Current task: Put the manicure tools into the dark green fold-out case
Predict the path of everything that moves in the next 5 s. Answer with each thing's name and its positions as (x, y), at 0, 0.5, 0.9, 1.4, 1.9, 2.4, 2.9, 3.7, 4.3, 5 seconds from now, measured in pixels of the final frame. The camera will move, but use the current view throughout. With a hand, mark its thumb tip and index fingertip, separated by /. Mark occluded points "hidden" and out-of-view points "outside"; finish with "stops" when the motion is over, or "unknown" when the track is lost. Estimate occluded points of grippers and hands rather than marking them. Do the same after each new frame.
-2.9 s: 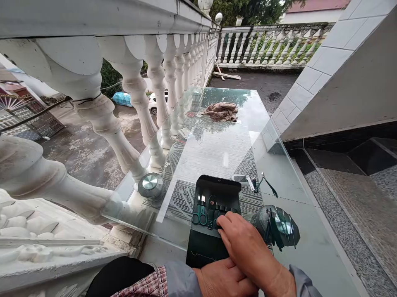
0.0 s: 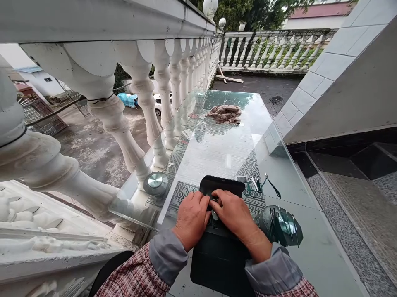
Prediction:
green and silver tweezers: (212, 202) (235, 184) (246, 187) hidden hidden hidden hidden hidden hidden hidden
left hand: (208, 211)/(208, 203) (208, 213)/(209, 202) (209, 214)/(209, 203) (203, 211)/(205, 198) (206, 228)/(204, 200) (206, 229)/(204, 222) (206, 231)/(203, 222) (202, 217)/(198, 212) (203, 227)/(196, 215) (188, 213)/(194, 214)
right hand: (212, 201)/(212, 198) (243, 178)/(243, 175) (248, 177)/(248, 178) (233, 192)/(229, 186) (216, 200)/(211, 200) (214, 200)/(210, 201) (212, 212)/(210, 205) (209, 195)/(212, 198) stops

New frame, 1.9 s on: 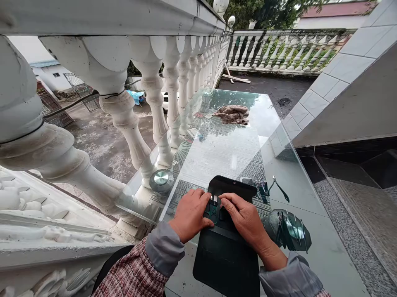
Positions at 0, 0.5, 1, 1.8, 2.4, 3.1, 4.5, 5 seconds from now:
small green-handled scissors: (212, 212) (212, 210) (214, 210) (209, 212) (207, 213) (205, 215) (230, 202) (261, 190)
left hand: (212, 227)/(211, 199) (212, 228)/(210, 221) (212, 230)/(209, 221) (209, 216)/(204, 211) (209, 226)/(203, 213) (194, 211)/(200, 212) (224, 207)/(226, 200) (217, 208)/(218, 202)
right hand: (224, 200)/(218, 199) (221, 199)/(217, 200) (218, 211)/(217, 205) (215, 195)/(219, 198) (218, 194)/(219, 195) (217, 195)/(218, 197) (239, 221)/(227, 214) (265, 195)/(258, 193)

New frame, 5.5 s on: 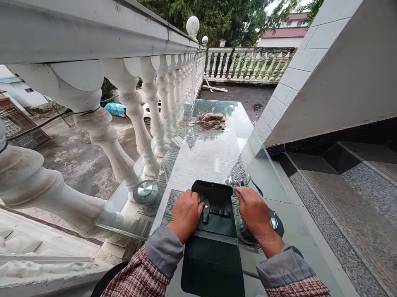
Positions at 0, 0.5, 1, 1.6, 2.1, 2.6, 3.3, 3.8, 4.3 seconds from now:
flat green and silver manicure tool: hidden (199, 200) (201, 202) (201, 202) (201, 202) (201, 203) (238, 186) (244, 185) hidden
left hand: (201, 204)/(197, 202) (199, 204)/(196, 203) (198, 207)/(197, 206) (197, 206)/(197, 205) (197, 206)/(196, 205) (197, 206)/(197, 206) (205, 222)/(198, 211) (194, 211)/(198, 212) (213, 286)/(217, 231)
right hand: (239, 193)/(233, 189) (225, 191)/(223, 192) (226, 190)/(228, 187) (225, 192)/(226, 185) (223, 198)/(220, 189) (206, 198)/(204, 193) (240, 182)/(240, 181) (248, 182)/(245, 179) (253, 189)/(248, 179)

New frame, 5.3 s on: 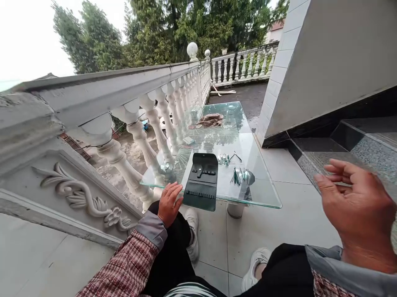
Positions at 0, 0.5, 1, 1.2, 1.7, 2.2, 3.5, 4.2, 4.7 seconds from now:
slim green-handled manicure pick: hidden hidden hidden hidden (234, 170) (233, 169) (191, 182) (191, 182) (193, 179)
left hand: (182, 198)/(184, 187) (184, 205)/(186, 196) (182, 206)/(185, 198) (184, 199)/(187, 192) (182, 182)/(185, 177) (189, 187)/(193, 184) (194, 203)/(187, 179) (196, 204)/(189, 187) (196, 201)/(189, 186)
right hand: (317, 175)/(331, 161) (265, 184)/(267, 177) (257, 183)/(258, 182) (255, 183)/(256, 183) (232, 169)/(234, 168) (231, 171)/(233, 169) (188, 179)/(187, 172) (190, 178)/(188, 172) (188, 176)/(191, 169)

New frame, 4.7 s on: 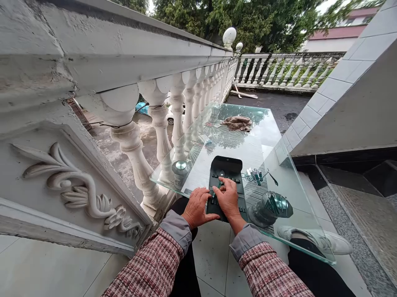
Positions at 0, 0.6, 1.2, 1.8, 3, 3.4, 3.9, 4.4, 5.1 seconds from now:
dark green fold-out case: (225, 188) (228, 188) (229, 188) (228, 188) (231, 188) (233, 189) stops
slim steel-tipped manicure tool: hidden hidden hidden hidden hidden (287, 209) (273, 199) (274, 199) (278, 189)
left hand: (220, 220)/(213, 198) (219, 218)/(213, 199) (219, 218)/(213, 200) (220, 219)/(213, 199) (220, 214)/(216, 195) (221, 217)/(216, 196) (217, 213)/(216, 200) (217, 212)/(216, 200) (221, 213)/(219, 201)
right hand: (215, 186)/(218, 178) (220, 185)/(222, 178) (220, 183)/(221, 177) (219, 184)/(214, 183) (226, 185)/(224, 181) (289, 208)/(286, 203) (277, 205)/(274, 206) (281, 206)/(278, 207) (277, 192)/(276, 186)

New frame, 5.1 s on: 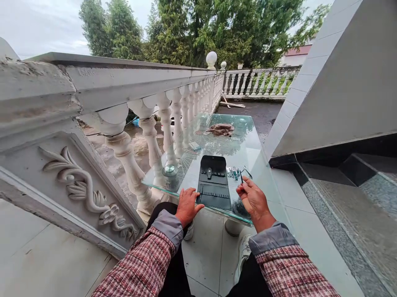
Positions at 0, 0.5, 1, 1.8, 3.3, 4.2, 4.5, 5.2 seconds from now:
slim steel-tipped manicure tool: (241, 179) (226, 177) (218, 179) (210, 185) (204, 187) stops
left hand: (202, 206)/(200, 196) (201, 204)/(199, 198) (205, 213)/(200, 201) (204, 212)/(204, 202) stops
right hand: (240, 181)/(241, 177) (226, 177)/(226, 178) (216, 180)/(217, 182) (209, 187)/(212, 175) (204, 187)/(202, 179) stops

